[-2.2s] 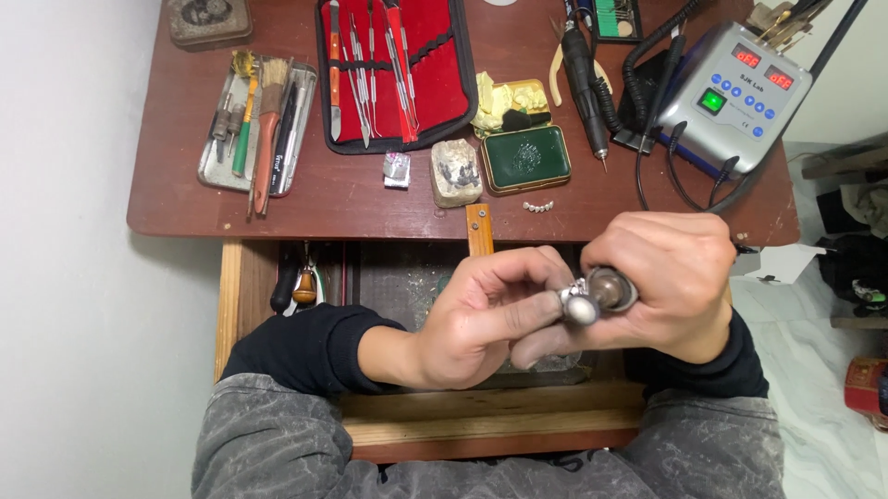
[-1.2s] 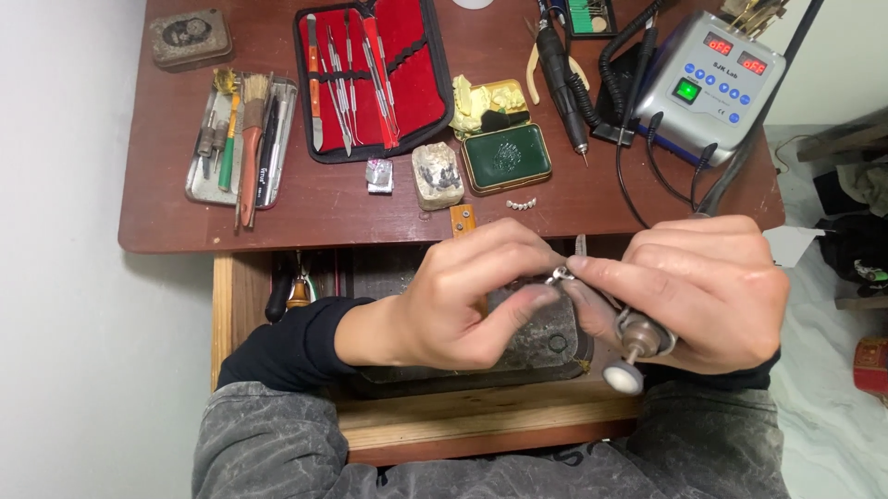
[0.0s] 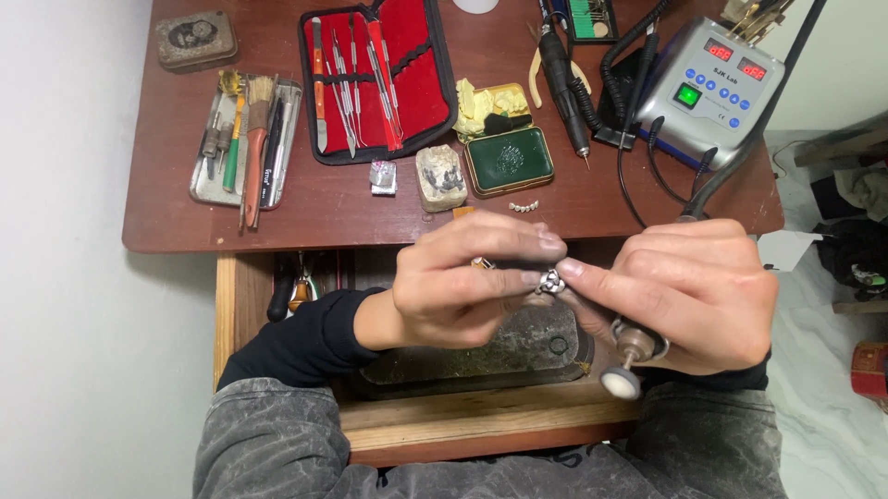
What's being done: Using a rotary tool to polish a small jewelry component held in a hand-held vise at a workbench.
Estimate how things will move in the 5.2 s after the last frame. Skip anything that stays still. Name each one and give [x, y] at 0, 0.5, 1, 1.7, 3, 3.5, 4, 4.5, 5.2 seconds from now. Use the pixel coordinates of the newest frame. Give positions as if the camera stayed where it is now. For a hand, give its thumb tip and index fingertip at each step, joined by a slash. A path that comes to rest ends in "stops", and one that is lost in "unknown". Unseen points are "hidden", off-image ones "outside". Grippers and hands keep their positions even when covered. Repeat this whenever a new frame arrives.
rotary tool with polishing wheel: [640, 337] [635, 332] [602, 294] [598, 299] [602, 306] [592, 307] [591, 308] [594, 309] [596, 302]
small silver jewelry piece: [551, 281] [551, 272] [549, 302] [553, 319] [550, 331] [547, 333] [547, 336] [546, 331] [547, 323]
left hand: [537, 290]/[538, 277] [532, 274]/[543, 274] [541, 313]/[532, 307] [557, 337]/[540, 319] [570, 352]/[540, 327] [563, 353]/[540, 330] [559, 361]/[539, 334] [558, 350]/[533, 331] [548, 335]/[532, 333]
right hand: [554, 287]/[565, 264] [552, 287]/[568, 260] [543, 330]/[586, 268] [556, 348]/[586, 273] [568, 339]/[587, 274] [554, 357]/[580, 280] [554, 359]/[580, 282] [554, 356]/[585, 283] [545, 354]/[586, 277]

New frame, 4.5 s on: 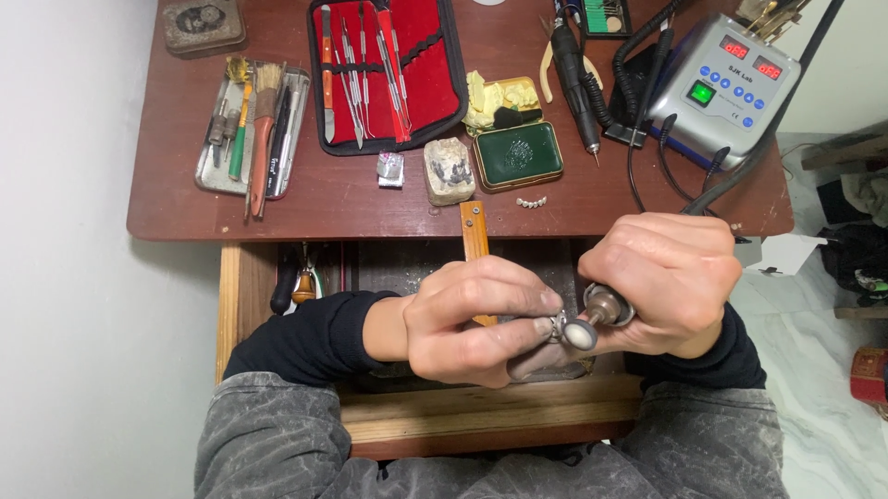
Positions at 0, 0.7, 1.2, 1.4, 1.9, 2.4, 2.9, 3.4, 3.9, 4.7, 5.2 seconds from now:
rotary tool with polishing wheel: [606, 305] [608, 297] [608, 305] [607, 306] [618, 298] [603, 303] [601, 303] [602, 302] [604, 306] [602, 301] [662, 348]
small silver jewelry piece: [556, 326] [558, 318] [558, 317] [558, 319] [560, 331] [556, 334] [555, 331] [556, 333] [556, 335] [555, 335] [574, 294]
left hand: [568, 345]/[544, 325] [559, 330]/[543, 327] [557, 335]/[541, 327] [554, 335]/[542, 327] [558, 346]/[552, 329] [546, 346]/[550, 327] [567, 350]/[551, 327] [539, 332]/[549, 329] [564, 353]/[549, 333] [549, 363]/[550, 333] [546, 302]/[558, 290]
right hand: [565, 351]/[596, 279] [555, 349]/[598, 273] [567, 345]/[595, 278] [567, 347]/[593, 279] [553, 359]/[601, 270] [555, 361]/[590, 277] [557, 351]/[591, 276] [553, 363]/[590, 279] [555, 361]/[591, 281] [543, 369]/[591, 279] [579, 313]/[584, 269]

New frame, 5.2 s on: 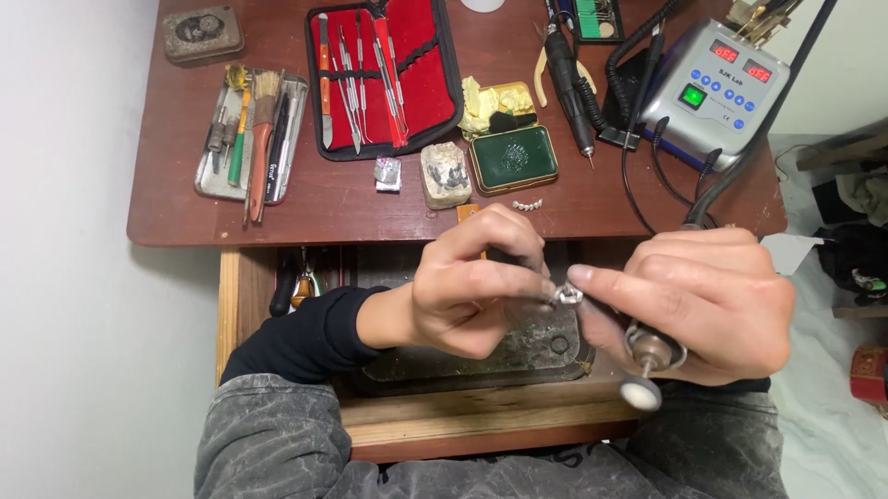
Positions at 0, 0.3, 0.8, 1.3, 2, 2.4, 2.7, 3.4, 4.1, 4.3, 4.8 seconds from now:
rotary tool with polishing wheel: [653, 345] [660, 345] [649, 347] [662, 311] [599, 288] [596, 285] [596, 285] [605, 298] [588, 296] stops
small silver jewelry piece: [568, 294] [574, 282] [580, 275] [554, 298] [546, 301] [542, 299] [541, 301] [541, 318] stops
left hand: [541, 302]/[551, 290] [547, 275]/[563, 266] [565, 281]/[575, 259] [546, 286]/[562, 279] [533, 286]/[547, 288] [529, 286]/[547, 284] [528, 290]/[545, 288] [527, 302]/[554, 306] [527, 304]/[542, 305] [527, 300]/[541, 301] [537, 302]/[547, 303]
right hand: [572, 312]/[577, 269] [581, 305]/[598, 262] [578, 297]/[598, 266] [558, 384]/[633, 283] [536, 328]/[588, 260] [540, 328]/[583, 258] [539, 326]/[583, 259] [521, 380]/[578, 276] [506, 358]/[579, 286] [507, 356]/[583, 284] [523, 340]/[585, 278]

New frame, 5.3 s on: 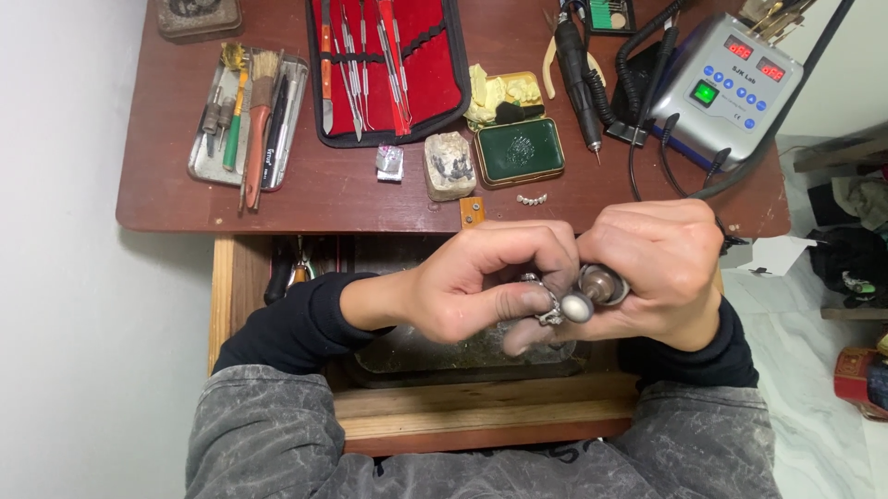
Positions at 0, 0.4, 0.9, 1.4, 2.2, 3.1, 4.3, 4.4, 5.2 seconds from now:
rotary tool with polishing wheel: [601, 284] [607, 289] [602, 296] [603, 293] [607, 295] [602, 296] [602, 302] [600, 296] [605, 312]
small silver jewelry piece: [549, 305] [551, 316] [551, 320] [552, 318] [555, 320] [552, 319] [550, 323] [547, 320] [546, 329]
left hand: [545, 295]/[556, 296] [544, 304]/[556, 307] [548, 308]/[553, 311] [548, 306]/[558, 309] [546, 308]/[561, 307] [547, 304]/[556, 304] [545, 310]/[558, 313] [541, 307]/[556, 310] [531, 317]/[552, 322]
right hand: [517, 350]/[590, 281] [516, 363]/[590, 278] [538, 340]/[596, 279] [542, 340]/[602, 279] [550, 341]/[600, 276] [556, 331]/[595, 275] [549, 335]/[596, 281] [544, 334]/[592, 279] [560, 347]/[590, 289]

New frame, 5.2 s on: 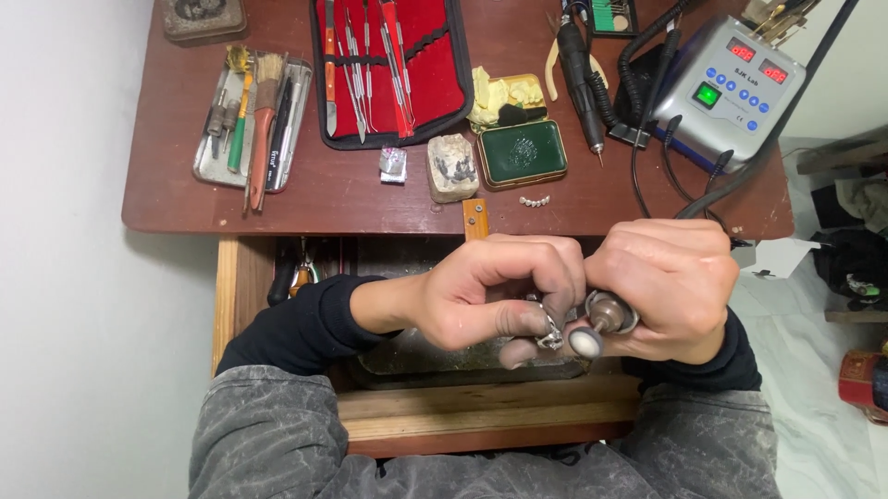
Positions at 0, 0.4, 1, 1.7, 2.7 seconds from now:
rotary tool with polishing wheel: [609, 312] [606, 303] [609, 298] [608, 294] [598, 291]
small silver jewelry piece: [549, 328] [553, 325] [553, 312] [552, 306] [547, 300]
left hand: [535, 317]/[556, 322] [547, 314]/[559, 313] [542, 298]/[555, 295] [540, 292]/[539, 293] [535, 280]/[541, 286]
right hand: [564, 347]/[593, 289] [546, 335]/[594, 288] [563, 335]/[596, 276] [544, 328]/[594, 265] [548, 324]/[584, 263]

